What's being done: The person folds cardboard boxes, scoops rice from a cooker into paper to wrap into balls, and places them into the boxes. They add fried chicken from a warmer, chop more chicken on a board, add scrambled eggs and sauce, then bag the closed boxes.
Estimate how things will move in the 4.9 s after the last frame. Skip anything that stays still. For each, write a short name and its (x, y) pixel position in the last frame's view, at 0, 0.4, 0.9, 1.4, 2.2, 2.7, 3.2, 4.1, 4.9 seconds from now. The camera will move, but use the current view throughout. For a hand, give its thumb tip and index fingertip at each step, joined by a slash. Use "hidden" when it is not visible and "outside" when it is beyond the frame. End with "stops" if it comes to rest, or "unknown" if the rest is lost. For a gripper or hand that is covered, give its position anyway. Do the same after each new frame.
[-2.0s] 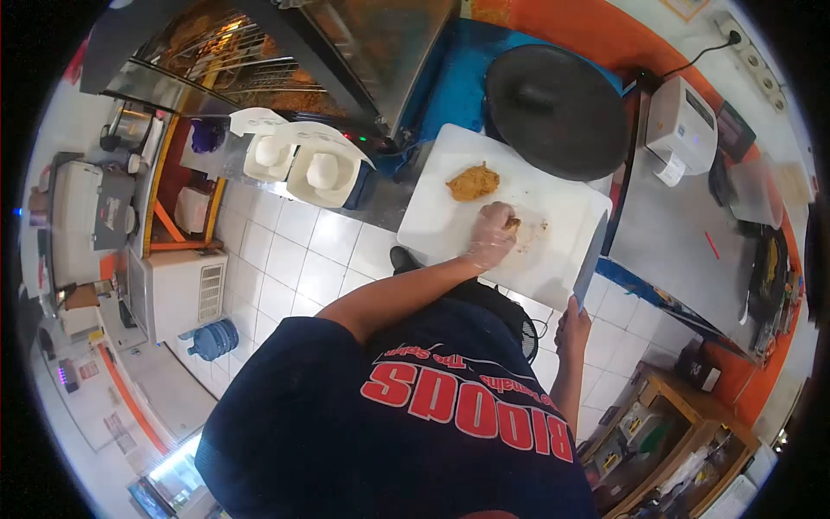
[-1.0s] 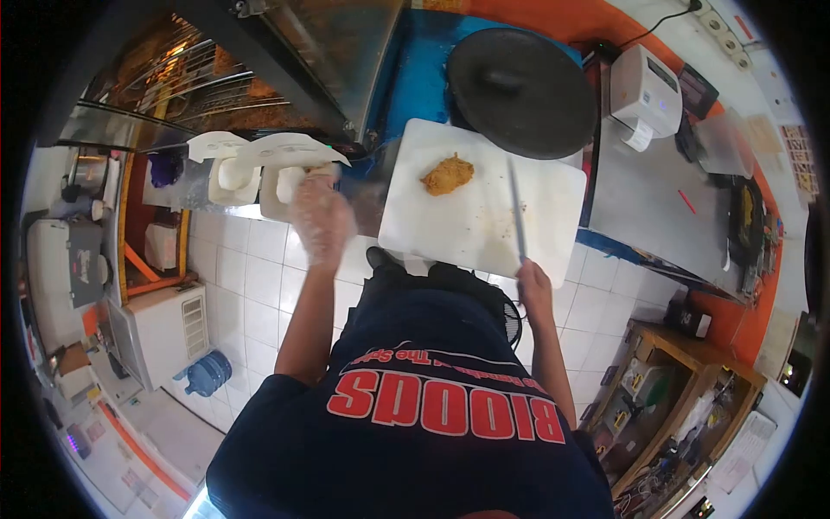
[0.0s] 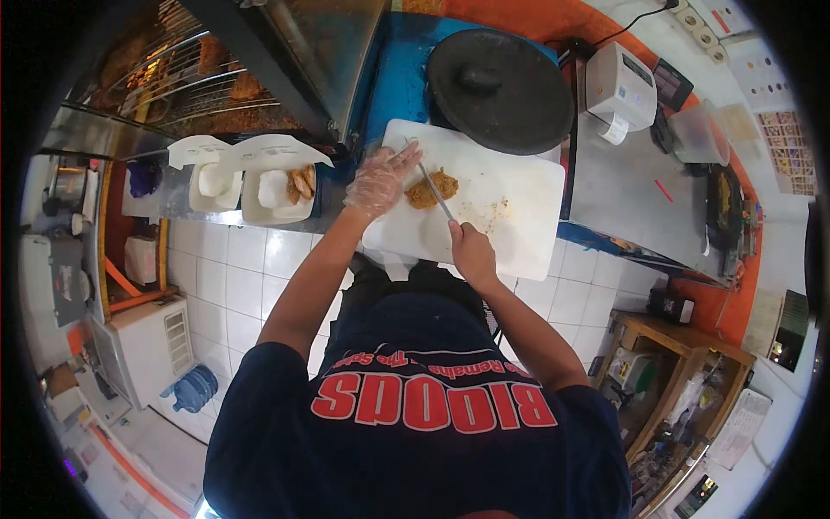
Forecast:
blue kitchen knife: (440, 199) (438, 204) (439, 195) (435, 208) (454, 205) (456, 202) (459, 202) (487, 219) (490, 200)
left hand: (394, 179)/(420, 153) (390, 184)/(412, 161) (392, 179)/(415, 153) (386, 185)/(410, 160) (408, 175)/(437, 155) (421, 167)/(446, 153) (427, 179)/(453, 155) (437, 184)/(415, 169) (439, 195)/(434, 182)
right hand: (453, 223)/(461, 237) (448, 225)/(459, 237) (448, 225)/(458, 237) (442, 228)/(452, 242) (459, 231)/(468, 244) (460, 227)/(464, 239) (470, 226)/(471, 246) (502, 250)/(499, 270) (516, 241)/(521, 235)

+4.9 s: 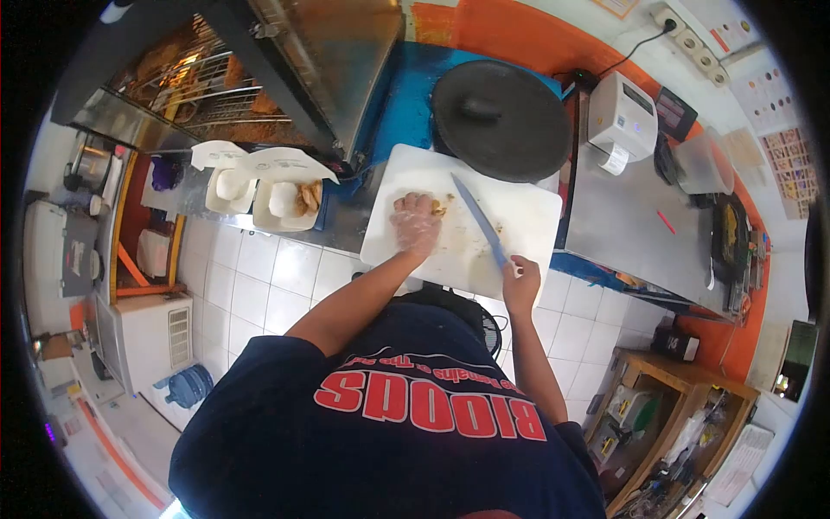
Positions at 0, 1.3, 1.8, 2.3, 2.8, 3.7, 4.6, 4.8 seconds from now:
fried chicken cutlet: (425, 206) (241, 189) (248, 192) (248, 192) (248, 192) (248, 192) hidden hidden
sliding glass warmer door: hidden (94, 145) (94, 145) (94, 145) (94, 145) (114, 122) (176, 104) (176, 104)
left hand: (433, 217)/(430, 204) (217, 181)/(220, 176) (249, 261)/(282, 239) (302, 272)/(328, 239) (348, 250)/(365, 239) (145, 122)/(146, 127) (262, 191)/(253, 184) (263, 191)/(255, 183)
right hand: (506, 265)/(511, 259) (427, 254)/(430, 248) (301, 238)/(297, 220) (396, 226)/(397, 225) (400, 233)/(393, 220) unknown

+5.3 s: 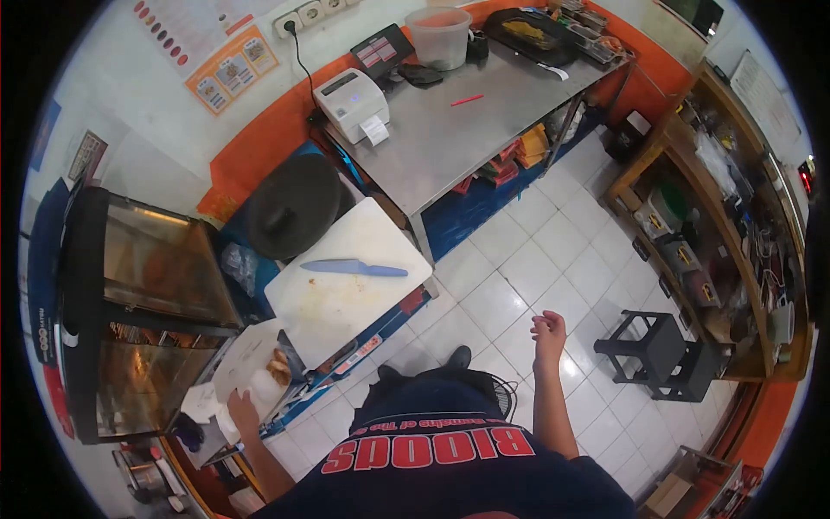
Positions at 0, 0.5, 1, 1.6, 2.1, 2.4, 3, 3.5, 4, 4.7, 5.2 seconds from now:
sliced fried chicken cutlet: (279, 368) (462, 217) (516, 112) (535, 87) stops
fried chicken cutlet: hidden hidden (457, 118) (496, 104) stops
orange takeaway box with rice: (262, 376) (444, 211) (506, 105) (531, 85) stops
orange takeaway box with rice: (223, 413) (358, 225) (445, 111) (494, 95) stops
brown sauce packet: hidden hidden hidden hidden hidden hidden hidden hidden (603, 55) (602, 31) (544, 79)
left hand: (246, 392)/(237, 387) (402, 213)/(393, 209) (486, 103)/(481, 105) (543, 44)/(535, 49) (629, 3)/(629, 3) outside (598, 9)/(594, 8) (603, 20)/(598, 17) (606, 23)/(599, 20) (600, 26)/(592, 22) (543, 58)/(541, 58)
right hand: (537, 321)/(543, 312) (585, 279)/(587, 271) (646, 293)/(647, 295) (671, 145)/(670, 146) (630, 70)/(629, 71) (625, 62)/(624, 65) (614, 40)/(614, 40) (605, 41)/(605, 41) (601, 42)/(604, 43) (608, 20)/(608, 20) (559, 42)/(556, 41)

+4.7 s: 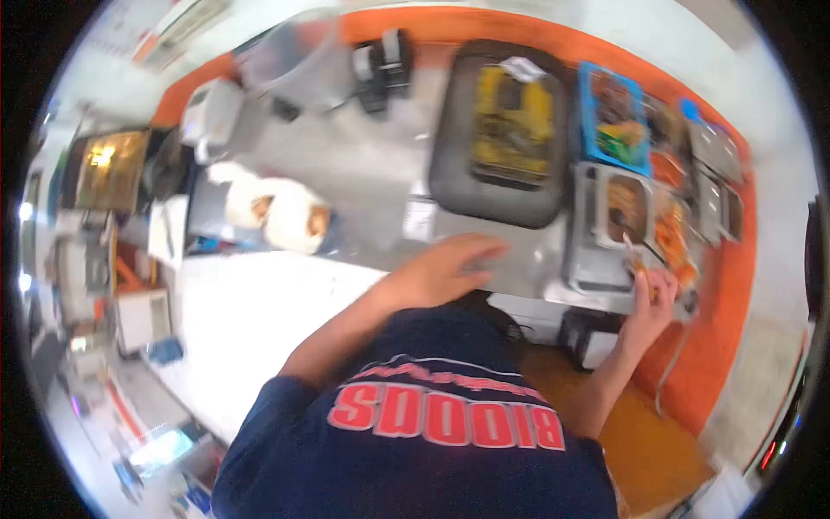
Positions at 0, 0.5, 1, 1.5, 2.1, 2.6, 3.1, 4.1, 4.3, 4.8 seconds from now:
brown sauce packet: (638, 259) (302, 231) (297, 214) stops
small clear bag of green garnish: hidden hidden hidden hidden (323, 38) (229, 125) (247, 202) stops
small clear bag of green garnish: hidden hidden hidden hidden (318, 52) (245, 159) (286, 231) stops
black mesh food cover: (502, 132) (502, 132) (502, 132) (502, 132) (502, 132) (502, 132) (502, 132) (514, 103) (520, 56) (529, 7)
left hand: (487, 279)/(504, 247) (254, 226)/(260, 222) (201, 129)/(199, 114) (341, 74)/(352, 62) (303, 45)/(310, 39) (194, 139)/(204, 135) (220, 208)/(210, 196) (466, 163)/(477, 152) (468, 79)/(487, 73) outside
right hand: (638, 276)/(643, 275) (288, 226)/(291, 218) (268, 224)/(277, 215) (321, 268)/(328, 267) (347, 249)/(360, 241) (212, 153)/(223, 132) (316, 223)/(324, 223) (510, 187)/(507, 179) (516, 126)/(519, 119) (498, 140)/(504, 142)

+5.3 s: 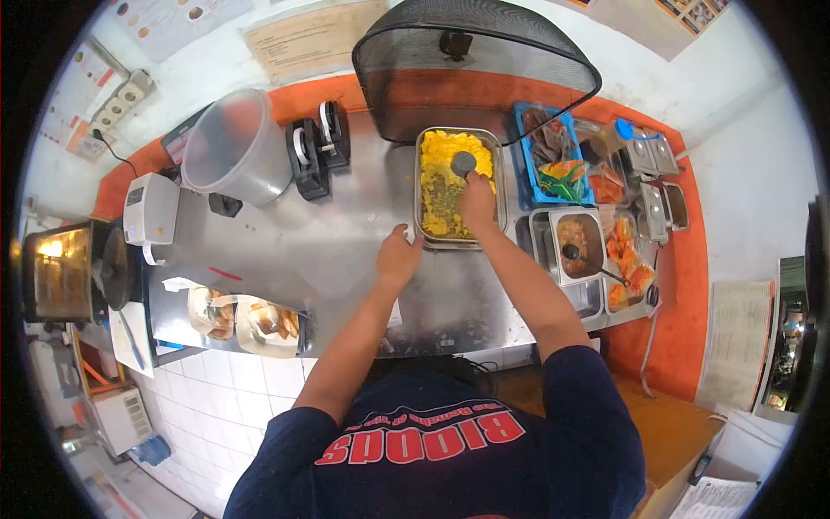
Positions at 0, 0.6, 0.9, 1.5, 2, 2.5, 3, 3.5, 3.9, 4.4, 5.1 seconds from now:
metal serving scoop: (464, 166) (439, 182) (451, 179) (264, 309) (251, 346) (348, 243) (432, 162) (443, 174) (450, 174) (186, 336) (182, 312)
portion of scrambled egg: hidden hidden (452, 175) (317, 293) (286, 340) stops
portion of scrambled egg: hidden hidden hidden hidden hidden hidden hidden hidden (451, 168) (220, 320) (220, 314)
left hand: (417, 237)/(406, 227) (423, 236)/(423, 216) (411, 242)/(407, 222) (271, 398)/(282, 400) (260, 379)/(267, 376) (307, 372)/(316, 374) (428, 239)/(419, 230) (432, 229)/(426, 217) (409, 343)/(413, 315) (237, 412)/(248, 406) (214, 342)/(216, 337)
right hand: (468, 186)/(469, 180) (446, 193)/(447, 195) (459, 191)/(461, 189) (321, 307)/(323, 309) (291, 350)/(289, 343) (369, 263)/(373, 259) (437, 180)/(439, 177) (443, 183)/(446, 184) (468, 187)/(471, 190) (218, 335)/(221, 340) (204, 322)/(202, 315)

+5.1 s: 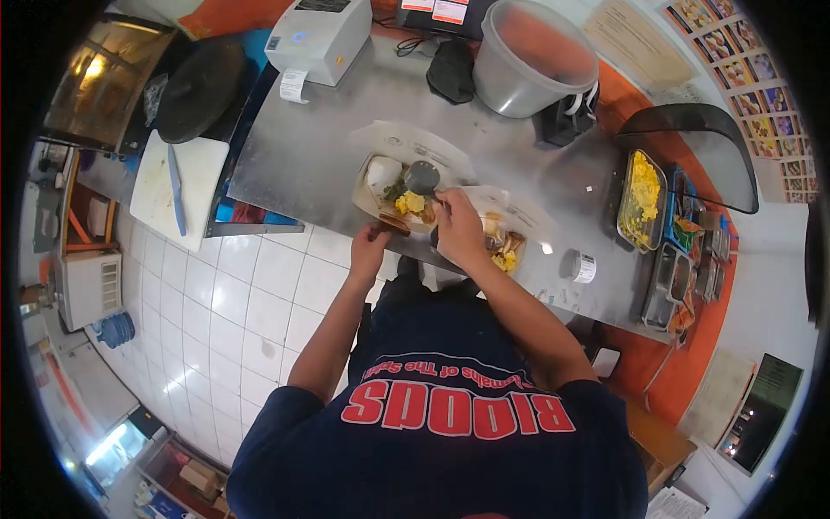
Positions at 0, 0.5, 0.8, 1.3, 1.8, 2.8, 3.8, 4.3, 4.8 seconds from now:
orange takeaway box with rice: (495, 236) (495, 236) (495, 236) (502, 237) (506, 228) (507, 238) (505, 238) (517, 237) (515, 234)
orange takeaway box with rice: (397, 189) (405, 189) (417, 192) stops
metal serving scoop: (423, 179) (630, 225) (650, 222) (638, 204) stops
left hand: (387, 232)/(385, 226) (390, 209)/(394, 194) (428, 206)/(432, 182) (498, 209)/(506, 198) (491, 229)/(486, 218) (489, 255)/(504, 216) (488, 264)/(498, 241) (525, 259)/(542, 217) (529, 255)/(535, 208)
right hand: (439, 205)/(440, 196) (629, 239)/(628, 239) (647, 249)/(649, 244) (570, 236)/(573, 231) (548, 254)/(551, 249) (530, 277)/(555, 246) (534, 278)/(543, 256) (574, 233)/(580, 217) (573, 109)/(585, 112)

